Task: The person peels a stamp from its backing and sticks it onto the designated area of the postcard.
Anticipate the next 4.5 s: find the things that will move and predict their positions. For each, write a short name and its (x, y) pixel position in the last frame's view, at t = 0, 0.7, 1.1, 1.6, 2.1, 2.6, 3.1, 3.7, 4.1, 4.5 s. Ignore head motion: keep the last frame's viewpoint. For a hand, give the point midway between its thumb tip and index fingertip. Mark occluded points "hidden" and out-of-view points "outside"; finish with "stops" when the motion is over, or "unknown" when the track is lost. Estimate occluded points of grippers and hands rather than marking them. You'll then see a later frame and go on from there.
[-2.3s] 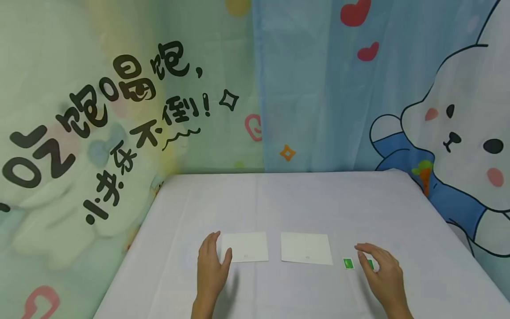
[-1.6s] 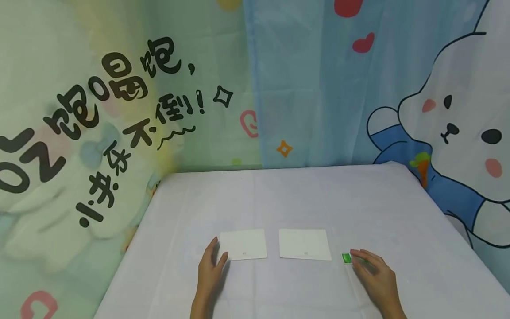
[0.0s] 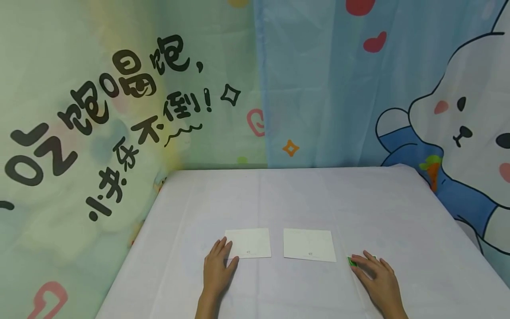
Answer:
green postage stamp: (352, 261) (350, 261) (350, 262) (351, 264) (354, 265) (353, 267) (349, 263) (333, 261) (316, 265) (307, 268)
left hand: (246, 246) (246, 246) (246, 246) (246, 246) (245, 245) (246, 248) (263, 252) (306, 262) (308, 258) (311, 262)
right hand: (358, 257) (358, 257) (359, 257) (363, 257) (364, 256) (364, 257) (359, 252) (341, 250) (328, 254) (317, 256)

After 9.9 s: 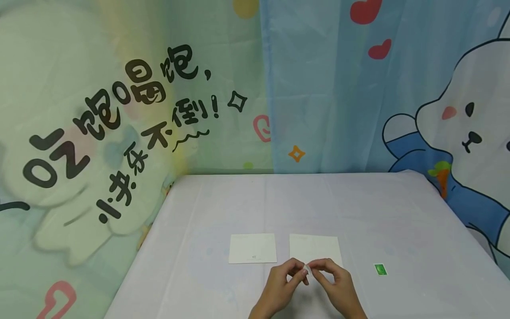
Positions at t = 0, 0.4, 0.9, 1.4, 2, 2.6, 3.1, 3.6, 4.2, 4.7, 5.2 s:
small translucent white stamp backing: hidden hidden hidden hidden (317, 262) (350, 271) (368, 284) (372, 287) stops
right hand: (318, 262) (317, 261) (318, 260) (321, 258) (331, 255) (360, 262) (382, 278) (388, 285) (387, 285) (378, 263) (329, 251)

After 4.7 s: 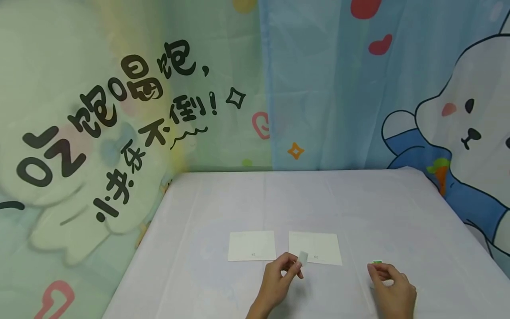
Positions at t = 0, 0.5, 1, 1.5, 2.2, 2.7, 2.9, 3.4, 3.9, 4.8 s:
green postage stamp: (303, 258) (303, 257) (304, 258) (306, 260) (302, 261) (296, 263) (293, 260) (284, 253) (273, 236) (268, 235)
left hand: (309, 259) (309, 258) (311, 259) (312, 260) (307, 254) (301, 251) (298, 248) (290, 242) (279, 228) (274, 228)
right hand: (377, 260) (328, 249) (320, 251) (320, 254) (314, 258) (308, 261) (305, 259) (295, 252) (286, 236) (283, 236)

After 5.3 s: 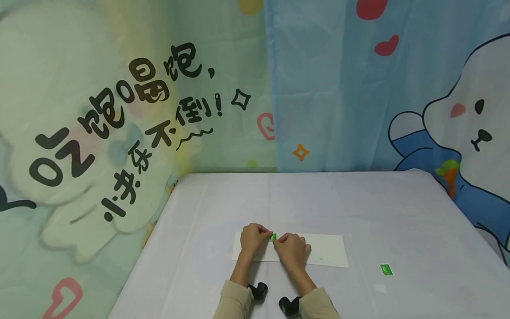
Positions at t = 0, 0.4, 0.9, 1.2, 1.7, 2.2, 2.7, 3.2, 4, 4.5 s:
left hand: (280, 230) (280, 231) (280, 231) (280, 232) (278, 229) (277, 228) (277, 227) (258, 222) (256, 233) unknown
right hand: (287, 238) (288, 238) (288, 238) (288, 239) (288, 239) (288, 239) (288, 239) (289, 233) (277, 242) unknown

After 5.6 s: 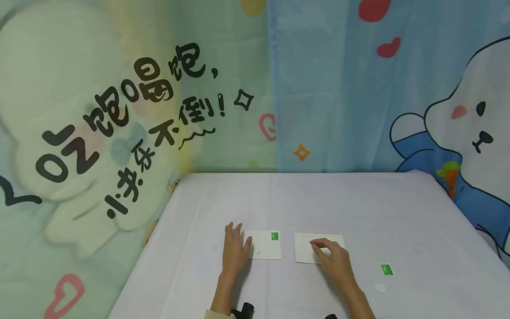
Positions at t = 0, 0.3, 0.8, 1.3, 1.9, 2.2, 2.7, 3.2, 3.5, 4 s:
green postage stamp: (386, 269) (386, 269) (386, 269) (387, 271) (386, 268) (385, 274) (384, 274) (377, 271) (363, 267) (340, 258)
left hand: (257, 228) (275, 232) (317, 255) unknown
right hand: (320, 241) (357, 245) (396, 264) (390, 267) (390, 266) (392, 269) (396, 267) (384, 260) (370, 255) (350, 248)

